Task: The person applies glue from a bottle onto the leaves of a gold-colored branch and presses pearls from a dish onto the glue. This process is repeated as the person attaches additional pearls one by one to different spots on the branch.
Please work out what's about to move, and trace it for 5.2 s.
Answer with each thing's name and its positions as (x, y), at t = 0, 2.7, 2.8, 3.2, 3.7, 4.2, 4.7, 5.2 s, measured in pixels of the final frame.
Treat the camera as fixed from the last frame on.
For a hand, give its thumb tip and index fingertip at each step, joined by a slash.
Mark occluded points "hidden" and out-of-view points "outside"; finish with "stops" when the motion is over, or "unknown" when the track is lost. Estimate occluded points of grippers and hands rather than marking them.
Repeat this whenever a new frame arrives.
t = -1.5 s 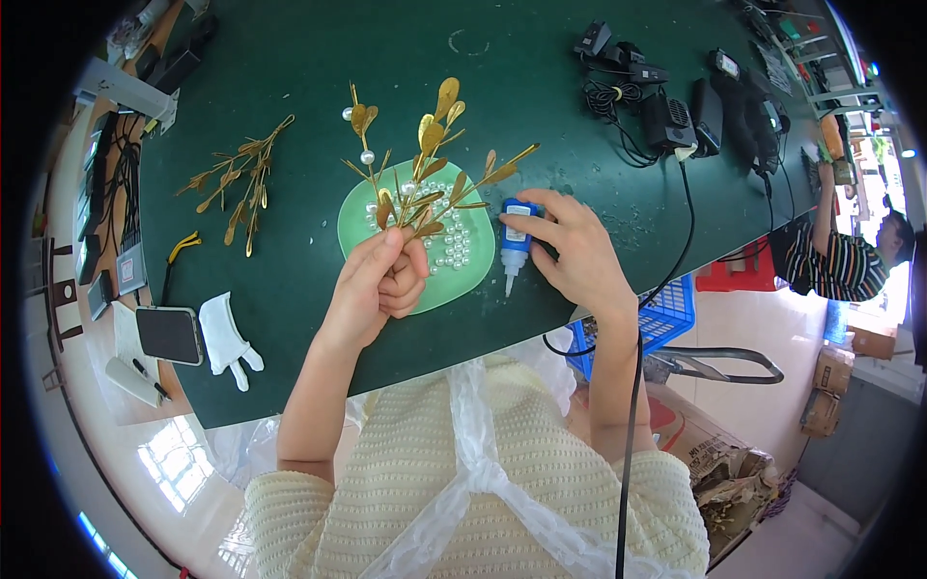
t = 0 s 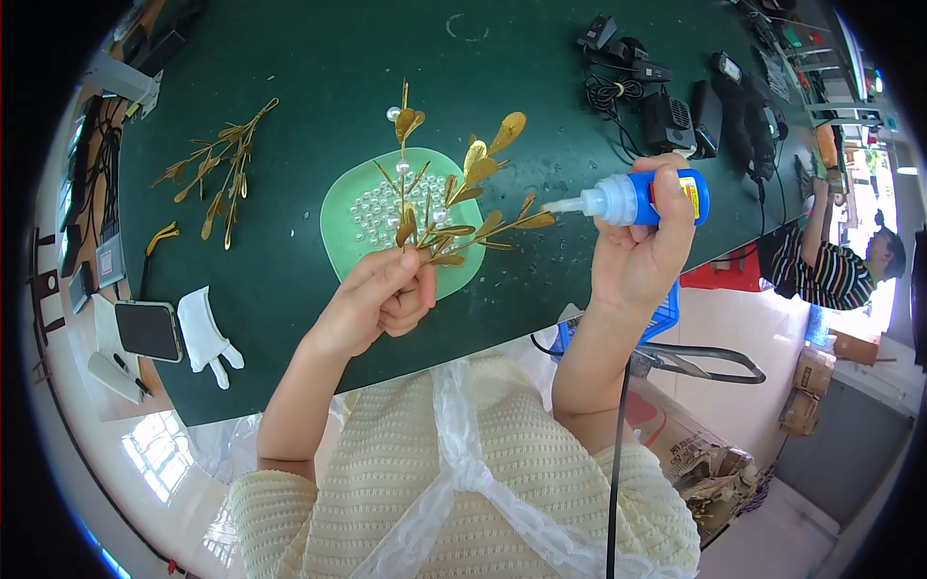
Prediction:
gold leafy branch: (446, 203) hidden (454, 207) (441, 197) (398, 168) (375, 160) (370, 160) (365, 160)
blue glue bottle: (645, 198) (624, 235) (623, 233) (683, 194) (568, 164) (533, 142) (530, 149) (530, 149)
right hand: (679, 172)/(649, 162) (645, 204)/(683, 205) (639, 202)/(680, 205) (716, 206)/(694, 180) (574, 175)/(573, 153) (534, 157)/(550, 143) (552, 199)/(584, 169) (442, 267)/(439, 256)

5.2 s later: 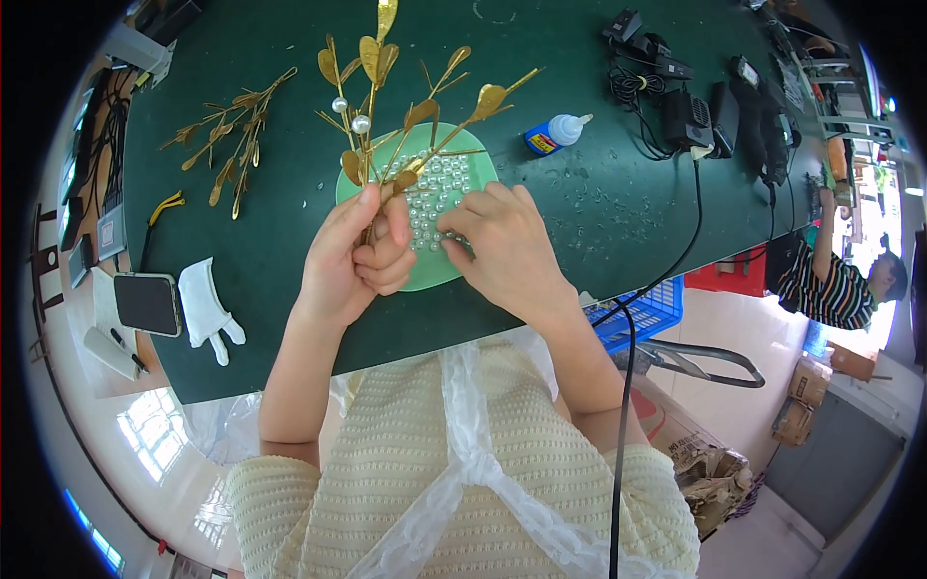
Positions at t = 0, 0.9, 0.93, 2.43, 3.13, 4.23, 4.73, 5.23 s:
gold leafy branch: (391, 127) (431, 151) (437, 153) hidden (433, 164) hidden hidden hidden
white pearl: hidden (560, 174) (566, 173) (564, 174) (540, 194) (542, 189) stops
left hand: (362, 182)/(390, 238) (396, 198)/(416, 253) (400, 201)/(419, 255) unknown
right hand: (459, 246)/(456, 234) (551, 189)/(558, 174) (564, 183)/(569, 170) (569, 185)/(563, 169) (538, 213)/(554, 192) (540, 211)/(549, 187) stops

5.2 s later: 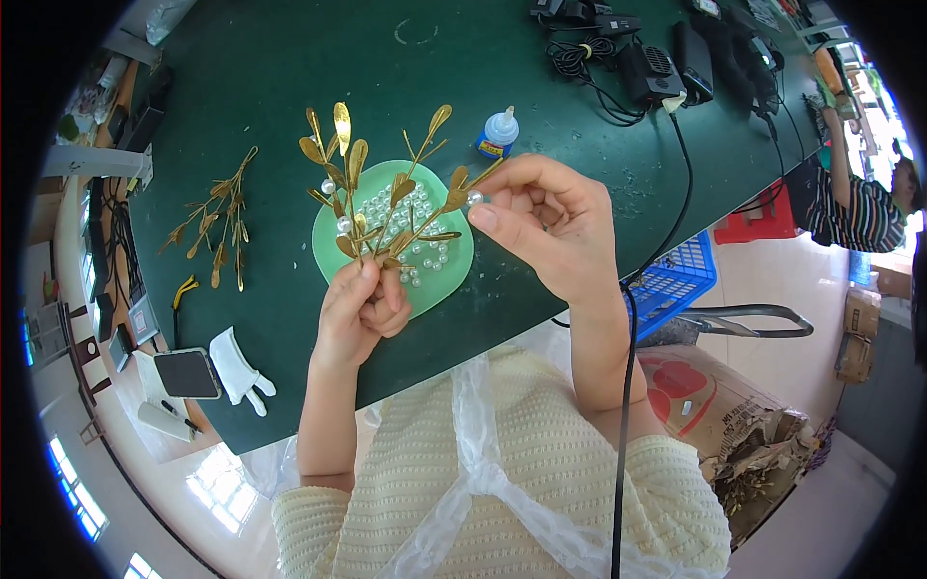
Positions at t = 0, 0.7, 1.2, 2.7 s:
gold leafy branch: hidden (358, 197) (341, 190) (381, 203)
blue glue bottle: (497, 135) (497, 135) (497, 135) (625, 189)
white pearl: (475, 200) (436, 168) (393, 146) (412, 187)
right hand: (478, 218)/(484, 196) (534, 159)/(583, 107) (497, 165)/(513, 122) (673, 184)/(633, 186)

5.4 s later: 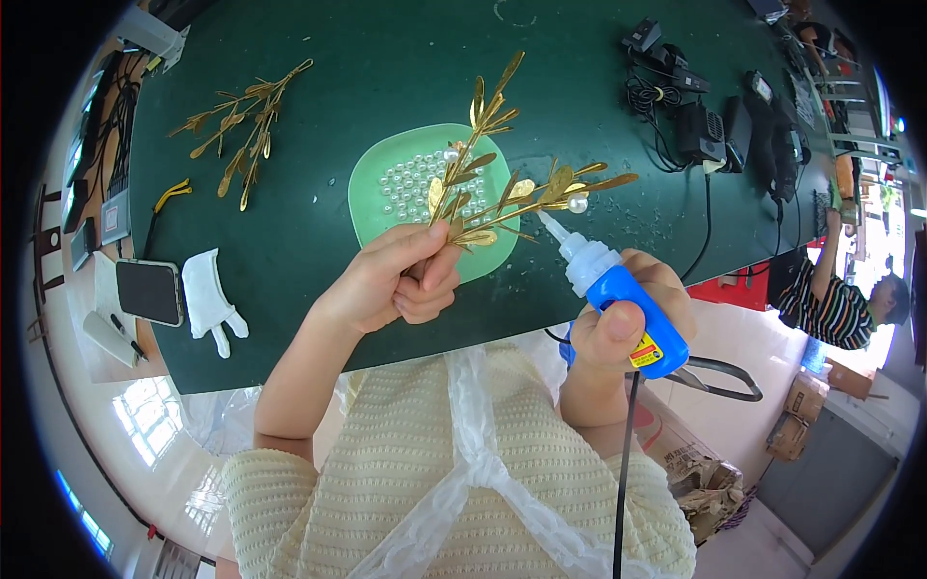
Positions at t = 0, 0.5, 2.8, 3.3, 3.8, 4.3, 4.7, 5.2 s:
gold leafy branch: (485, 185) hidden (446, 150) (451, 154) (454, 156) (454, 156) (462, 161) (475, 176)
blue glue bottle: (617, 297) (618, 295) (563, 142) stops
white pearl: (578, 203) hidden (525, 137) (534, 146) (537, 149) (542, 151) (551, 163) (574, 190)
white pearl: hidden hidden hidden (510, 217) (521, 212) (536, 194) (566, 206) (540, 197)
right hand: (617, 311)/(614, 286) (612, 311)/(617, 285) (474, 248)/(475, 235) (512, 232)/(519, 218) (524, 219)/(525, 201) (549, 190)/(531, 178) (572, 209)/(557, 197) (550, 191)/(529, 182)

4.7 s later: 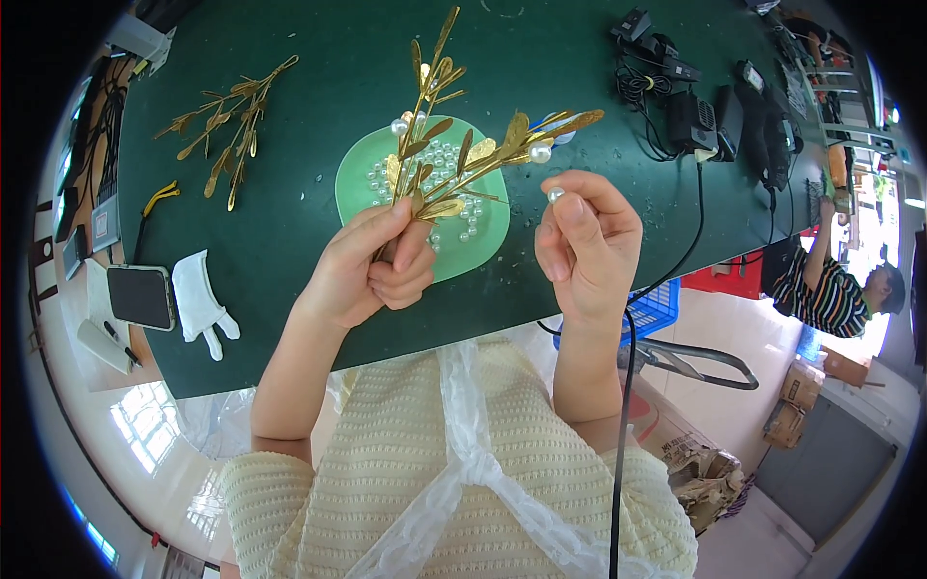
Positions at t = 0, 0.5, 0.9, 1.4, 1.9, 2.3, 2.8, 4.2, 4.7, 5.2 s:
gold leafy branch: (449, 152) (463, 167) (464, 167) (467, 168) (467, 169) (465, 172) (459, 169) hidden hidden hidden
white pearl: (540, 152) (564, 179) (565, 174) (566, 176) (568, 179) (560, 192) (530, 198) hidden hidden hidden
white pearl: (556, 195) (530, 187) (528, 186) (530, 185) (521, 192) (516, 201) (505, 210) (492, 211) stops
left hand: (397, 194)/(385, 262) (416, 204)/(396, 270) (418, 204)/(398, 269) (423, 204)/(400, 270) (424, 204)/(401, 269) (419, 210)/(397, 275) (408, 213)/(396, 279) unknown
right hand: (562, 198)/(546, 186) (540, 180)/(518, 172) (537, 189)/(522, 175) (535, 195)/(534, 179) (520, 199)/(532, 183) (509, 218)/(522, 187) (505, 225)/(518, 199) (496, 224)/(512, 199) (498, 223)/(513, 209) (500, 223)/(512, 208)

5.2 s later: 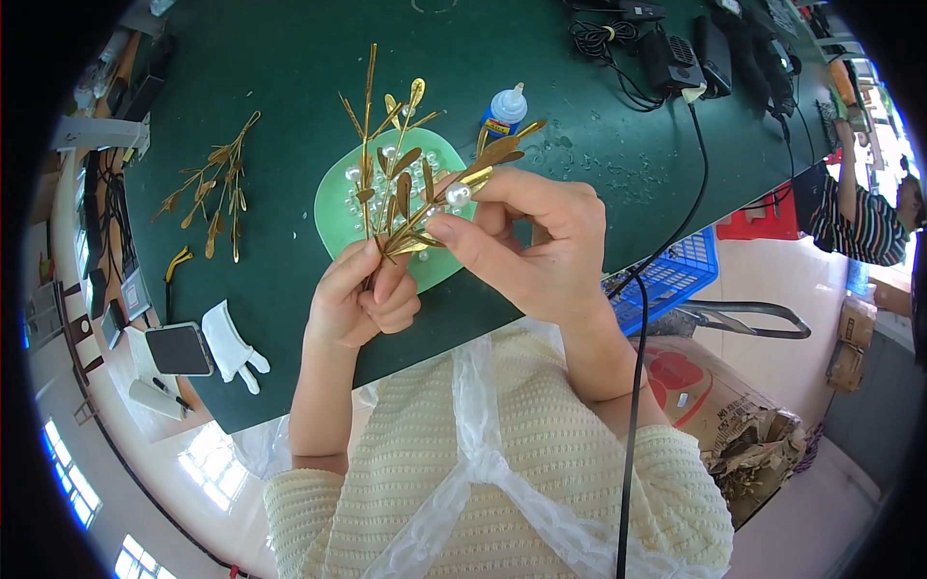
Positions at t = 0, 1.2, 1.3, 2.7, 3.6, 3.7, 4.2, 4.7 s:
gold leafy branch: hidden (380, 163) (380, 162) (384, 167) (303, 169) (321, 168) (342, 161) (351, 155)
blue glue bottle: (504, 113) (509, 111) (510, 112) (516, 235) (539, 217) (535, 193) (492, 251) (489, 258)
white pearl: hidden (445, 142) (444, 143) (449, 156) (364, 80) (396, 88) (438, 91) (448, 90)
white pearl: (433, 213) (410, 162) (411, 163) hidden (346, 130) (369, 136) (401, 135) (410, 133)
right hand: (447, 225)/(454, 206) (496, 143)/(517, 105) (497, 141)/(516, 107) (471, 245)/(463, 185) (547, 237)/(558, 212) (578, 199)/(562, 224) (507, 251)/(523, 248) (497, 264)/(526, 257)

